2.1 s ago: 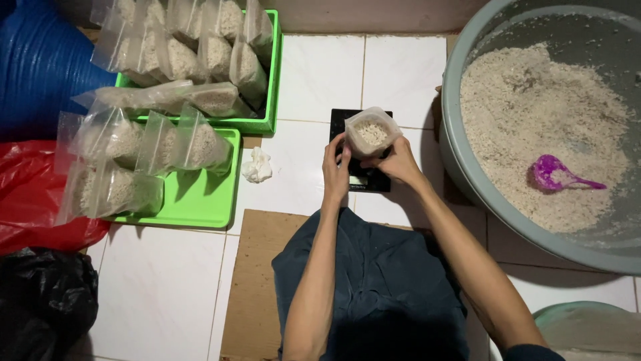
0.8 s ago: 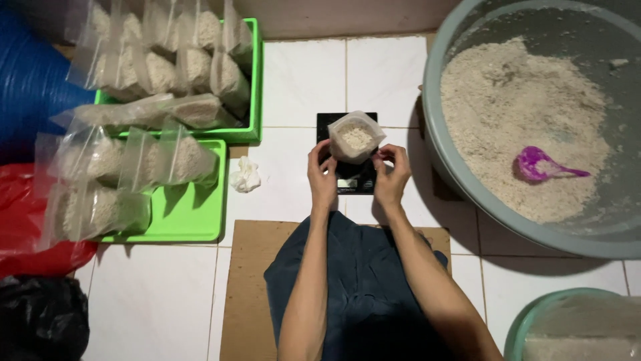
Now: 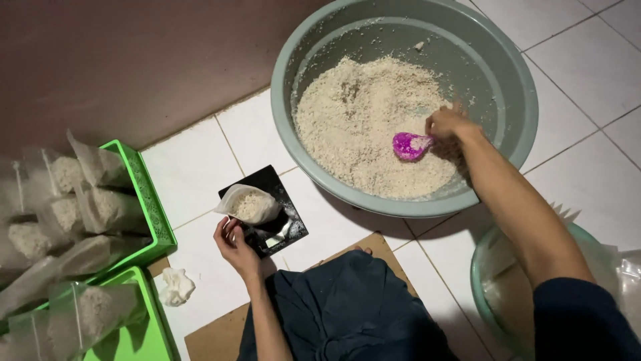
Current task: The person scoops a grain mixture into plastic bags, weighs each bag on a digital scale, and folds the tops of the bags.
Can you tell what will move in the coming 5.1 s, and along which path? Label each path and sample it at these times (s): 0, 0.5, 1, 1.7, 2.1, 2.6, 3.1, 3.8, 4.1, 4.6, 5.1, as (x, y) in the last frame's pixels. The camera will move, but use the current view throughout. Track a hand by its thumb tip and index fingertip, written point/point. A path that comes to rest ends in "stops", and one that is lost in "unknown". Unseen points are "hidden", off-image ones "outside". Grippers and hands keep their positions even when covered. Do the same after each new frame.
clear plastic bag of grain: (250, 206) (250, 206) (250, 206) (250, 206) (250, 206) (250, 206) (250, 206) (235, 210) stops
purple plastic scoop: (416, 145) (415, 150) (413, 97) (407, 118) (403, 104) (404, 101) (372, 94) (263, 165) (264, 165) (264, 170) (261, 173)
left hand: (237, 224)/(224, 218) (239, 223)/(226, 217) (240, 224)/(226, 218) (239, 225)/(227, 218) (238, 224)/(228, 217) (235, 224)/(226, 217) (227, 224)/(216, 215) (240, 227)/(208, 216) stops
right hand: (432, 133)/(428, 135) (429, 135)/(431, 135) (430, 101)/(433, 95) (421, 120)/(422, 131) (420, 111)/(419, 120) (421, 106)/(418, 113) (388, 98)/(393, 114) (273, 166)/(281, 168) (282, 162)/(284, 162) (287, 166)/(285, 166) (287, 174)/(279, 166)

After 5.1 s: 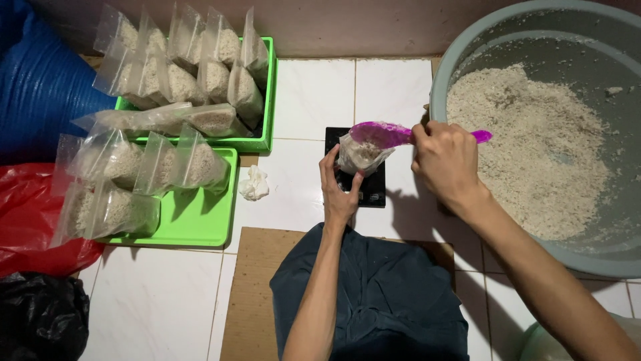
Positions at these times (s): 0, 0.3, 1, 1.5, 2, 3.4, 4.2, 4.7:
purple plastic scoop: (386, 134) (386, 134) (387, 132) (393, 131) (529, 115) (536, 132) (389, 131) (384, 134)
left hand: (362, 172)/(340, 146) (348, 167)/(337, 147) (333, 165)/(334, 149) (337, 165)/(336, 148) (335, 166)/(333, 152) (340, 171)/(324, 154) (358, 175)/(345, 153) (355, 176)/(343, 153)
right hand: (426, 149)/(424, 137) (425, 149)/(424, 135) (425, 149)/(423, 130) (428, 145)/(427, 132) (552, 134)/(550, 146) (563, 151)/(558, 160) (420, 138)/(422, 139) (427, 147)/(422, 139)

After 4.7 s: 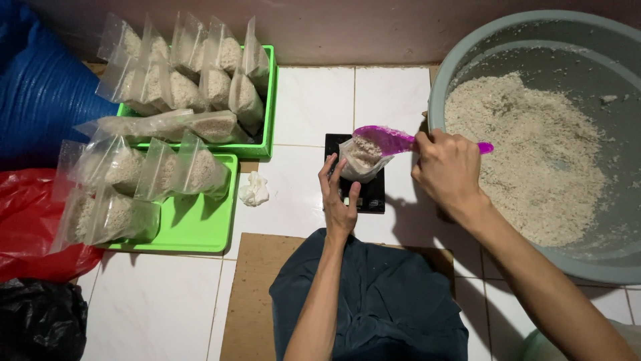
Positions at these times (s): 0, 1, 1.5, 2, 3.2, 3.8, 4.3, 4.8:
purple plastic scoop: (388, 140) (388, 140) (447, 118) (527, 155) (511, 191) stops
left hand: (359, 181)/(347, 159) (347, 179)/(340, 159) (339, 179)/(326, 159) (326, 173)/(322, 160) (624, 136)/(572, 117) (412, 142)/(404, 136) (339, 148)/(338, 147) (337, 144)/(336, 146)
right hand: (429, 153)/(425, 145) (431, 156)/(424, 140) (486, 134)/(486, 137) (559, 169)/(566, 173) outside (434, 163)/(435, 156) (384, 157)/(383, 160) (384, 143)/(384, 150)

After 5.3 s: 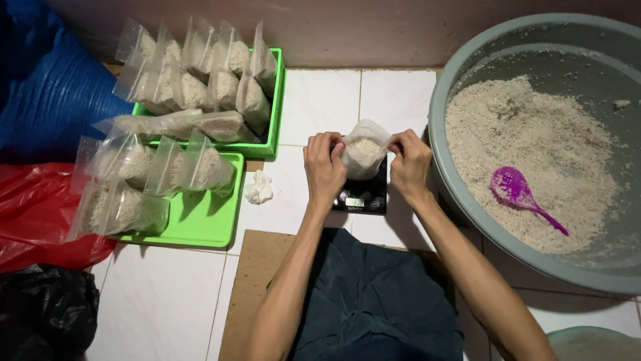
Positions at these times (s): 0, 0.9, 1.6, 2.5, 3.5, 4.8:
left hand: (344, 142)/(343, 143) (339, 143)/(345, 120) (355, 155)/(357, 122) (336, 158)/(364, 127) (344, 152)/(367, 131) (352, 163)/(369, 119)
right hand: (387, 139)/(388, 146) (377, 142)/(379, 142) (371, 151)/(379, 142) (385, 147)/(378, 147) (381, 144)/(378, 144) (381, 156)/(372, 146)

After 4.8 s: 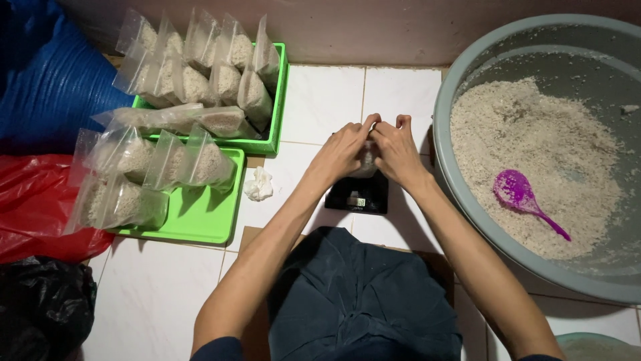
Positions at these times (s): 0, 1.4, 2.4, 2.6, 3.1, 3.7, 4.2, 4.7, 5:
clear plastic bag of grain: (367, 158) (367, 160) (367, 157) (350, 158) (219, 200) (156, 214) (175, 211) stops
left hand: (353, 161)/(371, 117) (359, 164)/(366, 139) (350, 163)/(361, 135) (323, 157)/(333, 136) (162, 225)/(168, 201) (105, 257)/(97, 239) (129, 218)/(122, 222) (143, 220)/(124, 220) (134, 225)/(105, 229)
right hand: (383, 154)/(374, 144) (381, 202)/(399, 176) (383, 201)/(381, 193) (381, 198)/(379, 191) (363, 205)/(361, 196) (362, 206)/(359, 197) (360, 207)/(358, 199) (356, 209)/(354, 202) (355, 209)/(353, 202)

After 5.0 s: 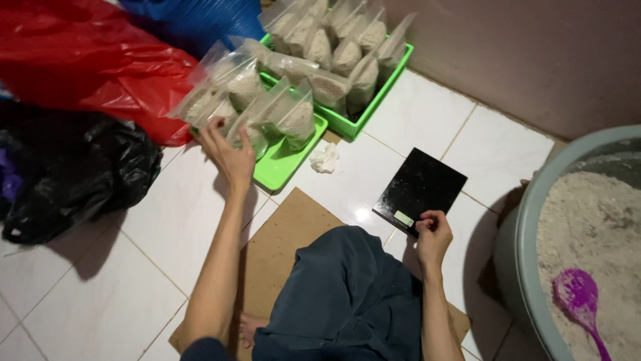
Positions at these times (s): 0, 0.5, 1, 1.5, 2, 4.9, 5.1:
left hand: (244, 129)/(226, 119) (338, 142)/(326, 124) (637, 238)/(593, 237) outside outside (370, 251)/(371, 247) (404, 265)/(384, 264)
right hand: (419, 226)/(421, 218) (435, 227)/(440, 220) outside outside outside outside outside

